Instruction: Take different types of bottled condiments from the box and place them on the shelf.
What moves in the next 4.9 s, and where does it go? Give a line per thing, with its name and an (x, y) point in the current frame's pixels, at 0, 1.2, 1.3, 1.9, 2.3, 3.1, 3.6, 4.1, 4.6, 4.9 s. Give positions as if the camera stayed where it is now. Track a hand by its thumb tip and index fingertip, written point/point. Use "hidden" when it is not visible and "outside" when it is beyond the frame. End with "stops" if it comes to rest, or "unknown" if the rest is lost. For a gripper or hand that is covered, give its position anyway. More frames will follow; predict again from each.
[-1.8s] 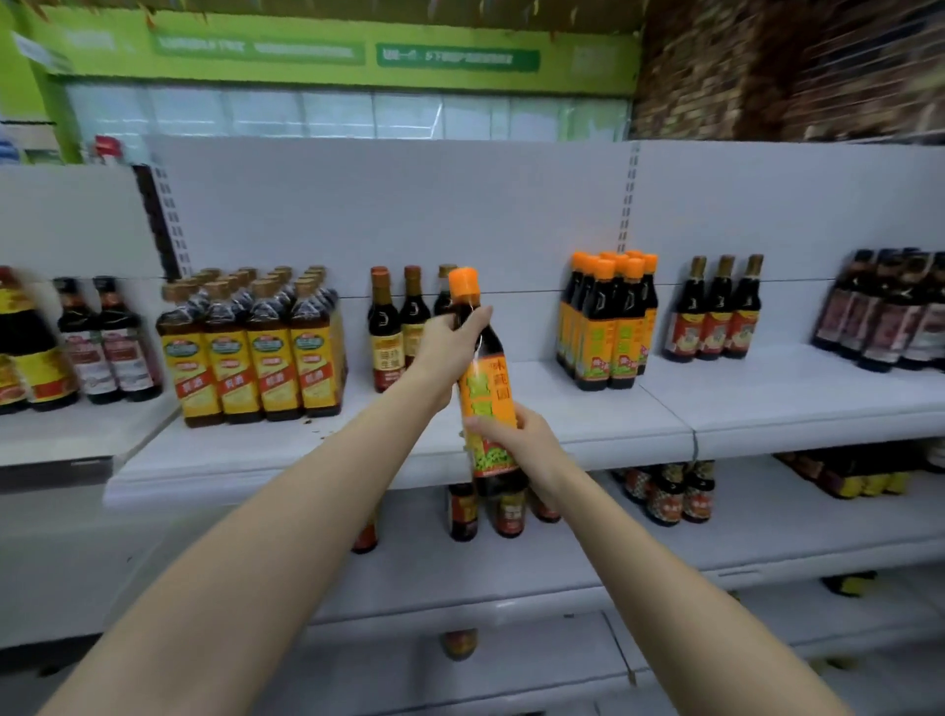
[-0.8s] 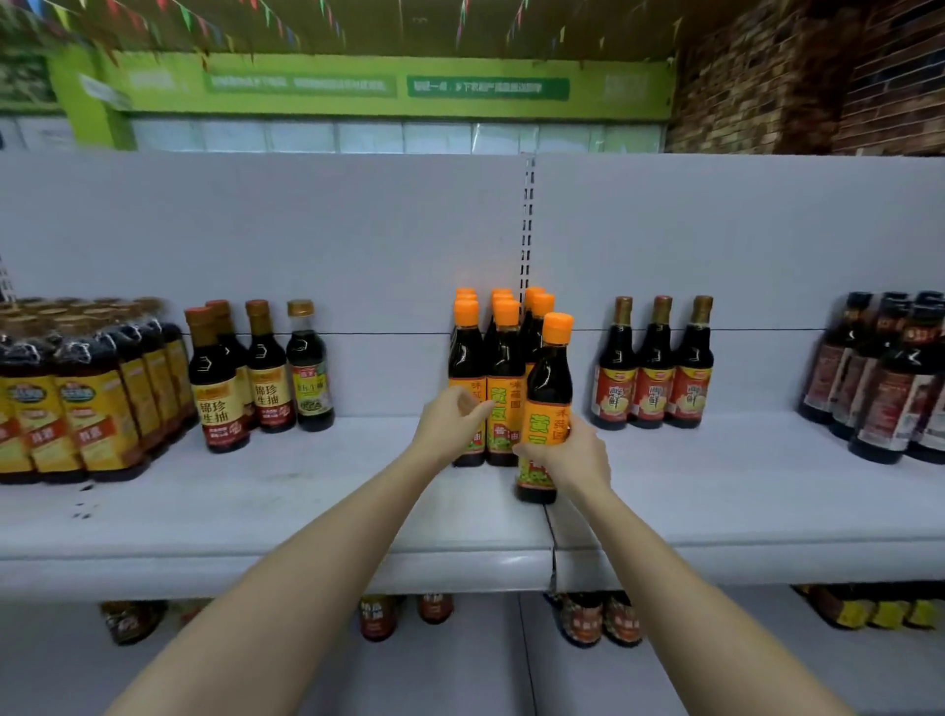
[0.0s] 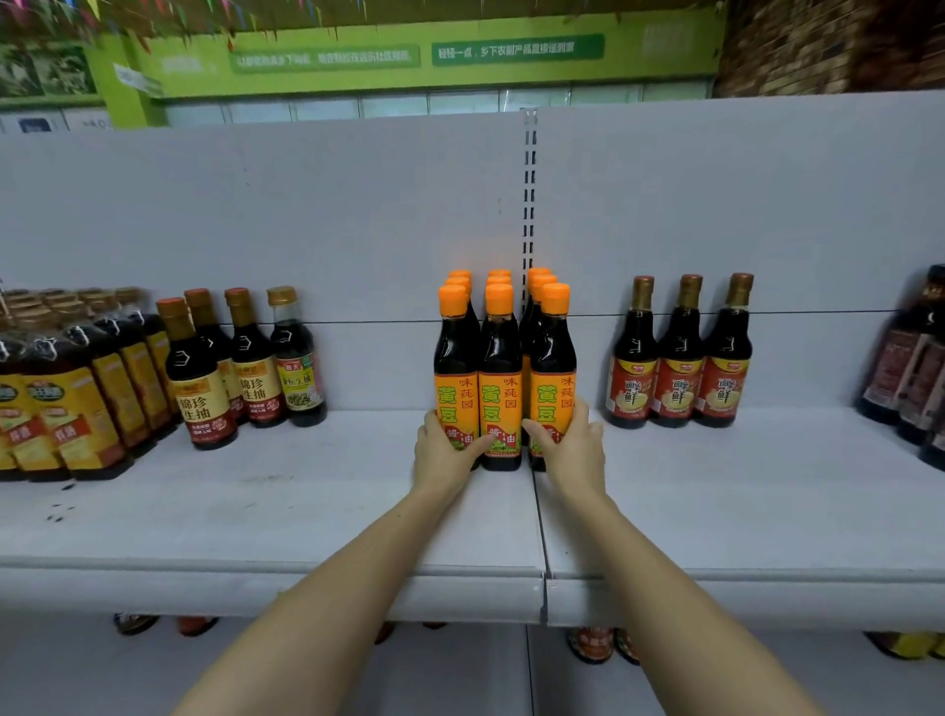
left hand: (501, 430)/(453, 418) (494, 431)/(453, 409) (495, 434)/(451, 408) (494, 442)/(451, 416) (494, 441)/(451, 416) (409, 470)/(392, 467) (83, 651)/(87, 677) outside outside outside
right hand: (528, 416)/(563, 397) (525, 430)/(554, 416) (525, 430)/(556, 416) (532, 429)/(555, 416) (533, 427)/(553, 413) (477, 444)/(498, 464) (128, 650)/(133, 713) outside outside outside

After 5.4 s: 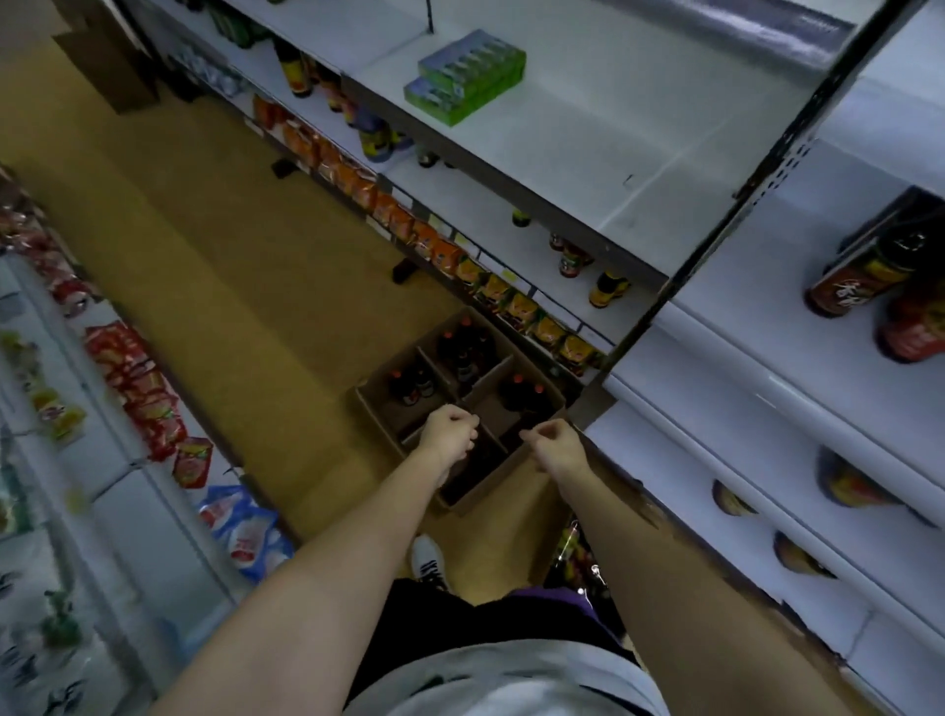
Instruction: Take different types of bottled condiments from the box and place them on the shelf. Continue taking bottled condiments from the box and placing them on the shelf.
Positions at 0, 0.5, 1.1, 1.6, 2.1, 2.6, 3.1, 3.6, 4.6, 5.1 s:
black-capped soy sauce bottle with red and white label: hidden (480, 456) (480, 456) (473, 447) (468, 443) (485, 345) (605, 240) outside hidden hidden
left hand: (472, 417)/(476, 422) (446, 383)/(449, 386) (458, 422)/(456, 417) (462, 449)/(464, 451) (455, 451)/(455, 452) (480, 377)/(494, 352) (615, 267)/(629, 225) outside unknown
right hand: (523, 429)/(531, 432) (494, 400)/(504, 397) (485, 431)/(485, 429) (479, 453)/(482, 443) (471, 449)/(474, 448) (479, 350)/(486, 347) (675, 236)/(666, 194) outside unknown

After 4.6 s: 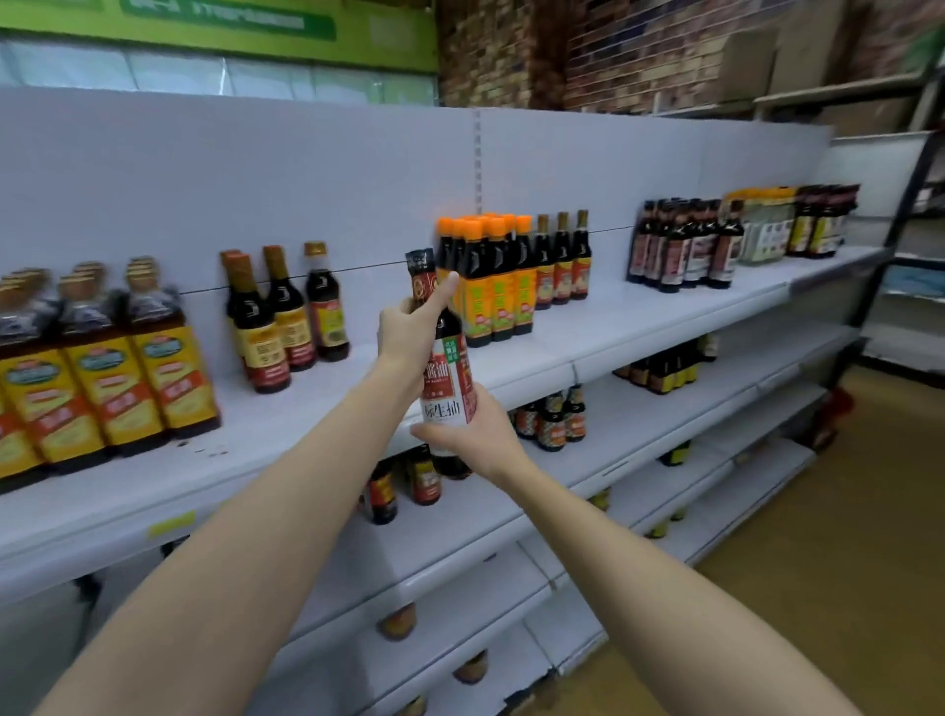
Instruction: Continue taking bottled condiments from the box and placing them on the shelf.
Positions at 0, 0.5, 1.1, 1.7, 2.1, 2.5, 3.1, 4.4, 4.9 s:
black-capped soy sauce bottle with red and white label: (442, 354) (663, 308) (703, 260) (705, 250) (704, 252) (705, 252) (691, 255) (700, 252) (693, 256)
left hand: (459, 282)/(451, 311) (675, 219)/(663, 264) (716, 195)/(703, 226) (717, 201)/(700, 234) (716, 217)/(706, 228) (716, 245)/(701, 252) (714, 261)/(696, 261) (692, 236)/(703, 245) (689, 246)/(674, 251)
right hand: (413, 429)/(436, 399) (664, 313)/(639, 328) (707, 263)/(693, 276) (708, 255)/(700, 256) (714, 255)/(696, 256) (713, 263)/(707, 267) (705, 274)/(699, 275) (712, 247)/(702, 246) (716, 252)/(709, 262)

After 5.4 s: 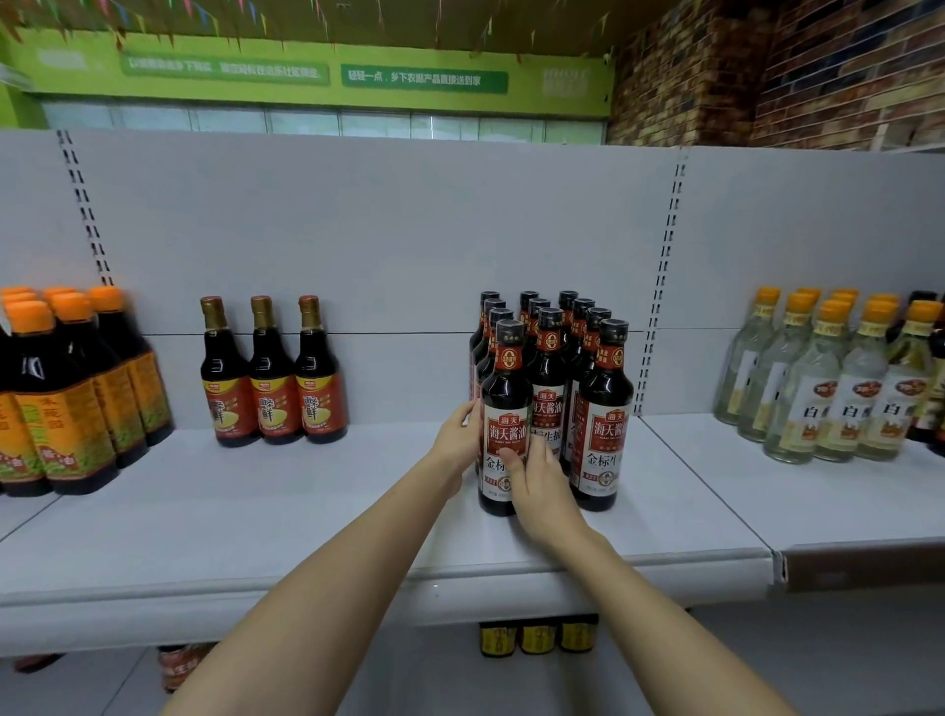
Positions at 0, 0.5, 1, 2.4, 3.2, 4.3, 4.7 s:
black-capped soy sauce bottle with red and white label: (503, 421) (505, 419) (504, 420) (508, 424) (477, 440) hidden hidden
black-capped soy sauce bottle with red and white label: (602, 418) (603, 417) (591, 418) (559, 424) (529, 443) hidden hidden
left hand: (485, 400)/(491, 407) (477, 463)/(479, 445) (522, 463)/(496, 437) (521, 468)/(487, 451) (260, 543)/(266, 549) outside unknown
right hand: (504, 446)/(513, 443) (575, 442)/(588, 449) (567, 457)/(612, 428) (543, 466)/(582, 438) (303, 567)/(304, 588) outside outside

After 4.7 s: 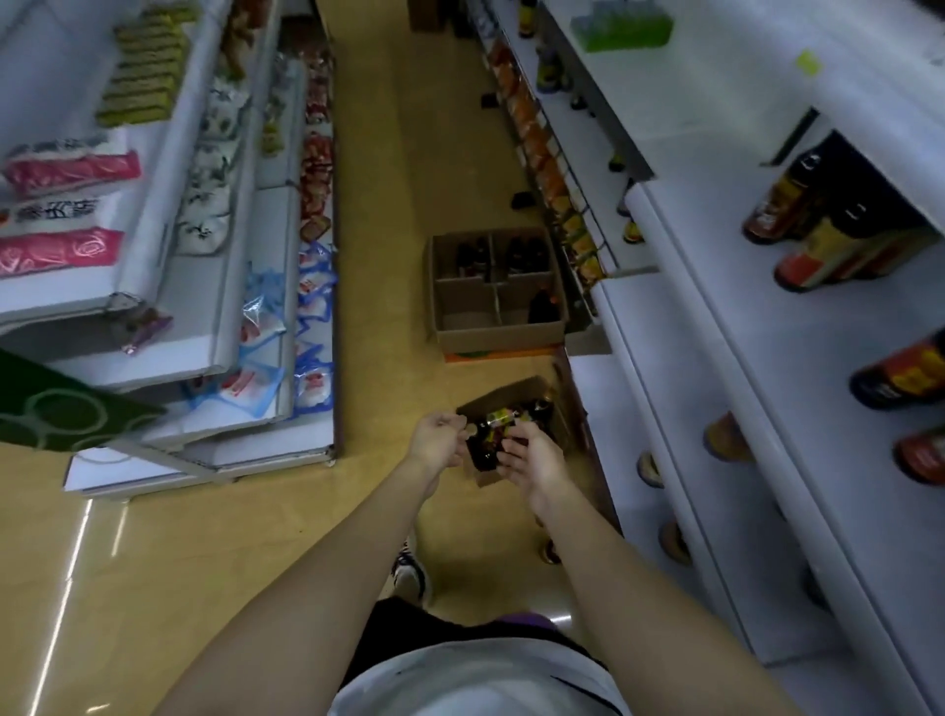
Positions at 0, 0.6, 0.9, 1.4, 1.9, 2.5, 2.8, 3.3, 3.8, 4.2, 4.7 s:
gold-necked sauce bottle with red cap and red label: hidden (547, 310) (547, 310) (547, 310) (547, 310) (547, 310) (547, 310) (547, 310) (535, 299) (519, 224) (544, 74)
left hand: (460, 418)/(463, 426) (399, 264)/(402, 266) (412, 201)/(416, 204) (436, 141)/(439, 142) (460, 144)/(462, 148) (508, 217)/(513, 221) (523, 262)/(527, 265) (524, 291)/(528, 291) (513, 283)/(516, 286) (505, 218)/(506, 219) (534, 103)/(555, 93)
right hand: (514, 426)/(503, 435) (443, 277)/(433, 285) (452, 219)/(443, 228) (469, 158)/(462, 165) (484, 161)/(480, 169) (538, 239)/(535, 233) (546, 278)/(548, 276) (549, 300)/(554, 304) (542, 297)/(541, 293) (527, 207)/(526, 215) (553, 35)/(552, 44)

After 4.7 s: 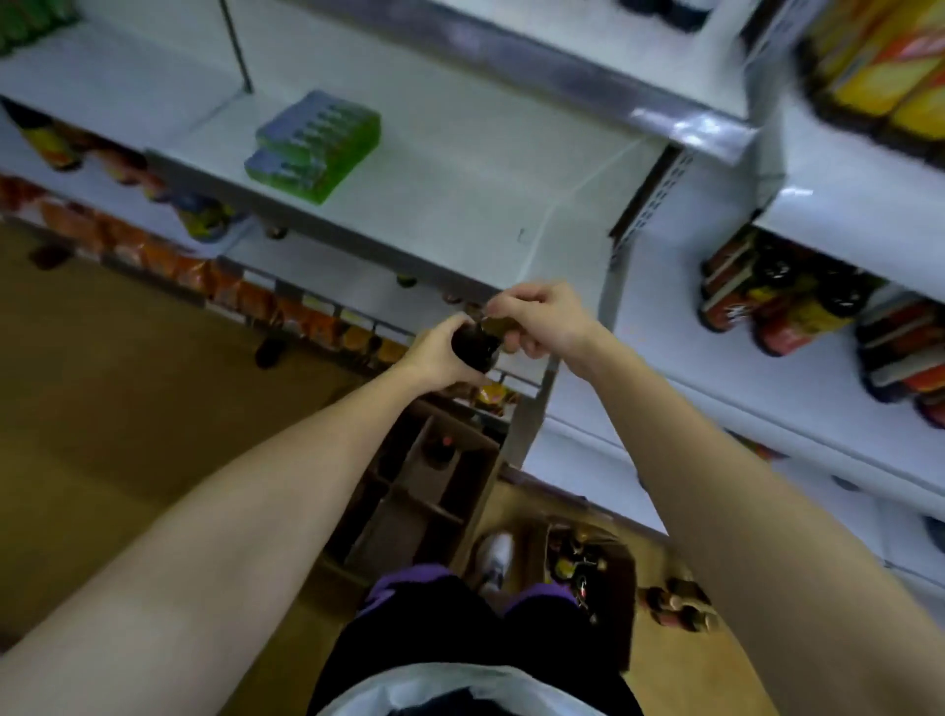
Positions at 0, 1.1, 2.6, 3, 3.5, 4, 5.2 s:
gold-necked sauce bottle with red cap and red label: (477, 344) outside outside outside outside outside outside
left hand: (494, 386)/(477, 341) outside outside outside outside outside outside
right hand: (494, 310)/(490, 317) outside outside outside outside outside outside

